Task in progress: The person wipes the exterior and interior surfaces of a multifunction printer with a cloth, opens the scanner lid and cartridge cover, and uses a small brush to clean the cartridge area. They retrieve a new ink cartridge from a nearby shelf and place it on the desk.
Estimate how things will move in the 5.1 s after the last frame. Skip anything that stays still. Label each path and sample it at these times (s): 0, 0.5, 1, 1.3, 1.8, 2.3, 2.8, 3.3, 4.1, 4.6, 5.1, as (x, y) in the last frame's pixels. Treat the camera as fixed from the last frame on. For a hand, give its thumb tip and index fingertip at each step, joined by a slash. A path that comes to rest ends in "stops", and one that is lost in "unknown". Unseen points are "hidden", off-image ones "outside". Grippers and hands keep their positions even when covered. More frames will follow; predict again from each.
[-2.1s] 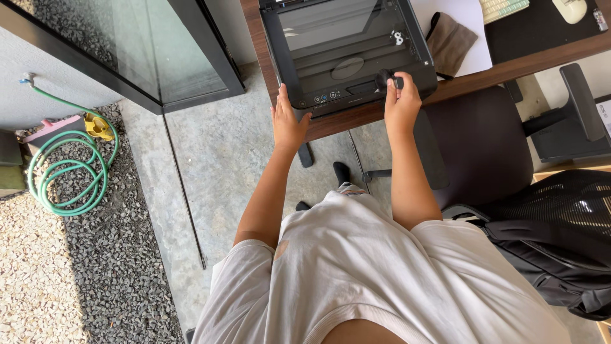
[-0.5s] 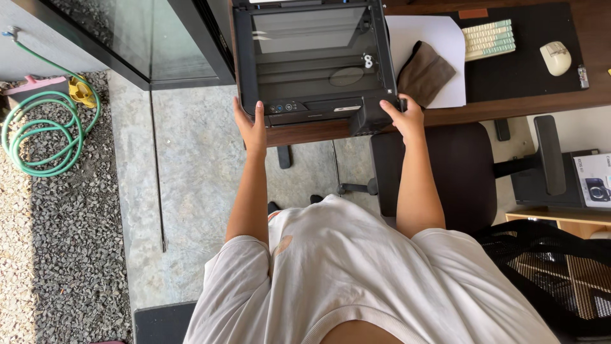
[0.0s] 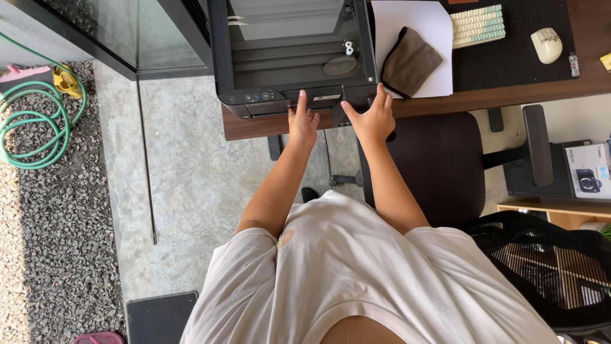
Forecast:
black cleaning brush: (390, 136) (397, 131) (404, 126) (377, 102) (361, 84) (348, 88) (342, 106) (346, 94) (350, 102) (370, 111) (367, 108)
black ink compartment cover: (355, 101) (370, 111) (360, 133) (358, 126) (354, 117) (346, 125) (344, 122) (342, 122) (341, 120) (344, 118) (338, 109)
left hand: (303, 97)/(294, 101) (347, 124)/(341, 113) (339, 130)/(332, 120) (340, 125)/(340, 123) (339, 130)/(336, 117) (338, 131)/(332, 114) (334, 127)/(328, 112) (335, 126)/(329, 113) (335, 126)/(328, 115) (334, 125)/(328, 115) (329, 124)/(319, 102)
right hand: (343, 105)/(380, 84) (349, 119)/(384, 105) (407, 111)/(406, 108) (370, 104)/(377, 96) (368, 86)/(375, 80) (350, 91)/(354, 84) (346, 105)/(348, 97) (350, 97)/(354, 89) (349, 104)/(354, 96) (366, 112)/(371, 106) (362, 112)/(369, 105)

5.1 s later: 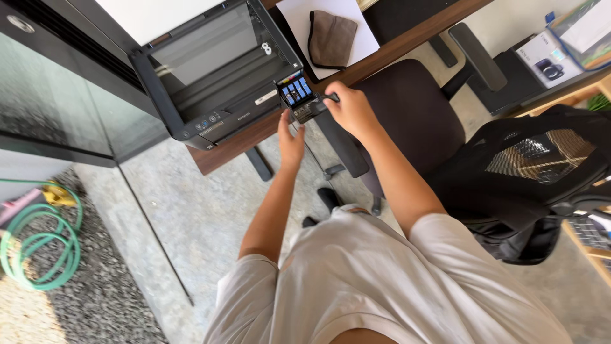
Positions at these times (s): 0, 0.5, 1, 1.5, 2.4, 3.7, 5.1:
black cleaning brush: (328, 97) (339, 141) (428, 196) (511, 258) outside outside outside
black ink compartment cover: (307, 111) (301, 82) (301, 82) (301, 82) hidden hidden hidden
left hand: (303, 126)/(287, 109) (329, 154)/(328, 141) (411, 207)/(411, 191) (493, 268)/(496, 249) outside outside outside
right hand: (325, 102)/(330, 94) (334, 148)/(342, 137) (429, 215)/(440, 198) (512, 268)/(523, 257) outside outside outside

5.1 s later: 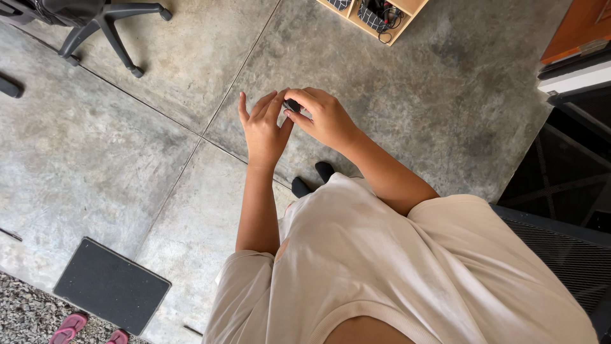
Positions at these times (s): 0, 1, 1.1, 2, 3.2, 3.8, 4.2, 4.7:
black cleaning brush: (292, 106) (327, 57) (329, 42) outside outside outside outside outside
black grid-pattern fabric basket: (338, 3) (338, 3) (338, 3) (338, 3) outside outside outside outside
white squeegee with blue handle: (374, 35) (374, 35) (374, 35) (374, 35) (374, 35) outside outside outside
left hand: (290, 113)/(285, 91) (330, 64)/(327, 48) (334, 49)/(326, 31) outside outside outside stops
right hand: (288, 114)/(287, 98) (342, 66)/(346, 36) (355, 46)/(358, 33) outside outside outside outside outside

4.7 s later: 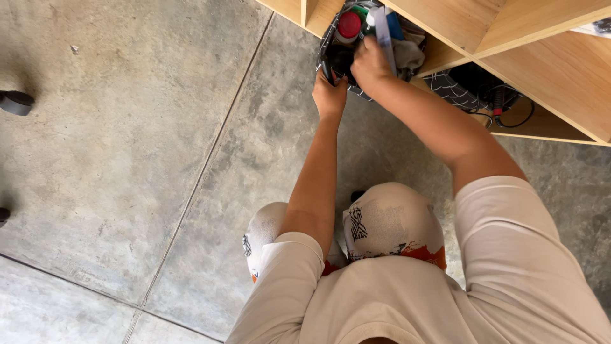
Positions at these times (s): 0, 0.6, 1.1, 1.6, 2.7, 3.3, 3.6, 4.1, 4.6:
black cleaning brush: (327, 71) (291, 71) (225, 96) outside hidden hidden hidden hidden hidden
black ink cartridge: hidden (333, 52) (272, 43) (24, 310) outside outside outside hidden hidden
black grid-pattern fabric basket: (368, 53) (360, 72) (360, 72) (360, 72) hidden hidden hidden hidden hidden
left hand: (345, 77)/(332, 78) (304, 67)/(302, 73) (284, 80)/(228, 33) (91, 306)/outside outside outside outside unknown
right hand: (361, 68)/(366, 60) (338, 65)/(349, 54) (301, 13)/(291, 37) outside unknown

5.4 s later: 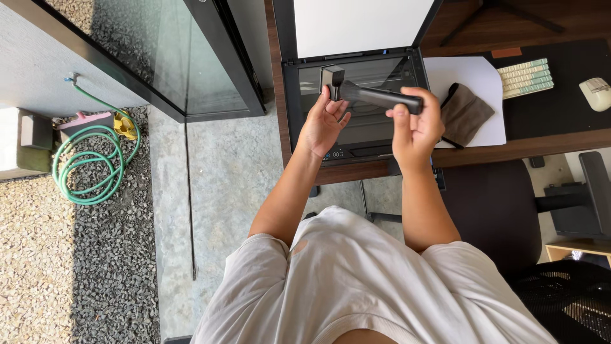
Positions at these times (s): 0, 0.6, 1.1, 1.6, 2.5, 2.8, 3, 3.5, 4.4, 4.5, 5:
black cleaning brush: (382, 97) (423, 74) (376, 83) (386, 94) (454, 107) (473, 104) (457, 114) (470, 124) (291, 100) (283, 104) (277, 111)
black ink cartridge: (332, 79) (341, 83) (341, 86) (354, 87) (439, 102) (457, 96) (441, 100) (458, 107) (273, 105) (268, 110) (264, 116)
brown cloth: (465, 115) (465, 115) (465, 115) (465, 115) (465, 115) (485, 121) (481, 110) (539, 137) stops
left hand: (323, 86)/(332, 95) (337, 97)/(327, 82) (321, 90)/(330, 83) (342, 93)/(343, 86) (409, 95)/(433, 70) (385, 101)/(397, 74) (391, 102)/(402, 74) (393, 103)/(405, 76) (252, 128)/(268, 98) (247, 134)/(261, 97) (239, 140)/(250, 110)
right hand: (396, 100)/(401, 88) (443, 68)/(448, 62) (388, 83)/(394, 70) (370, 96)/(374, 74) (437, 103)/(447, 100) (455, 100)/(464, 97) (444, 100)/(446, 101) (466, 104)/(467, 106) (273, 112)/(275, 97) (268, 116)/(267, 100) (260, 125)/(261, 109)

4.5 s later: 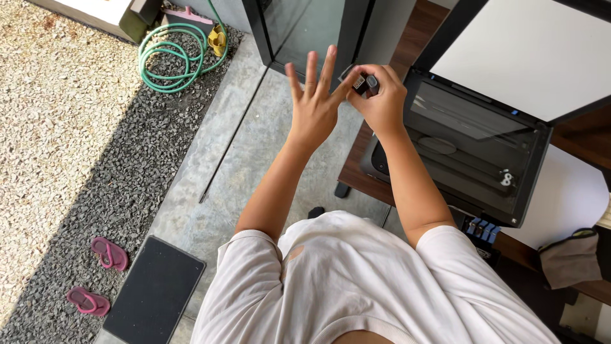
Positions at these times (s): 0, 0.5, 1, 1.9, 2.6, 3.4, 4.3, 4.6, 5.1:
black cleaning brush: (371, 83) (362, 86) (361, 91) (364, 86) (385, 85) (375, 90) (372, 89) (405, 72) (379, 72)
black ink cartridge: (355, 80) (347, 84) (343, 91) (340, 95) (347, 88) (348, 83) (340, 88) (334, 84) (332, 87)
left hand: (320, 90)/(358, 65) (312, 91)/(342, 69) (331, 108)/(332, 66) (337, 107)/(332, 84) (340, 96)/(340, 79) (341, 109)/(326, 67) (336, 103)/(333, 76) stops
right hand: (350, 85)/(361, 71) (338, 90)/(349, 76) (337, 97)/(344, 80) (350, 82)/(363, 77) (392, 69)/(399, 74) (348, 98)/(353, 72) (339, 103)/(344, 74) (417, 55)/(410, 49) (384, 66)/(392, 55)

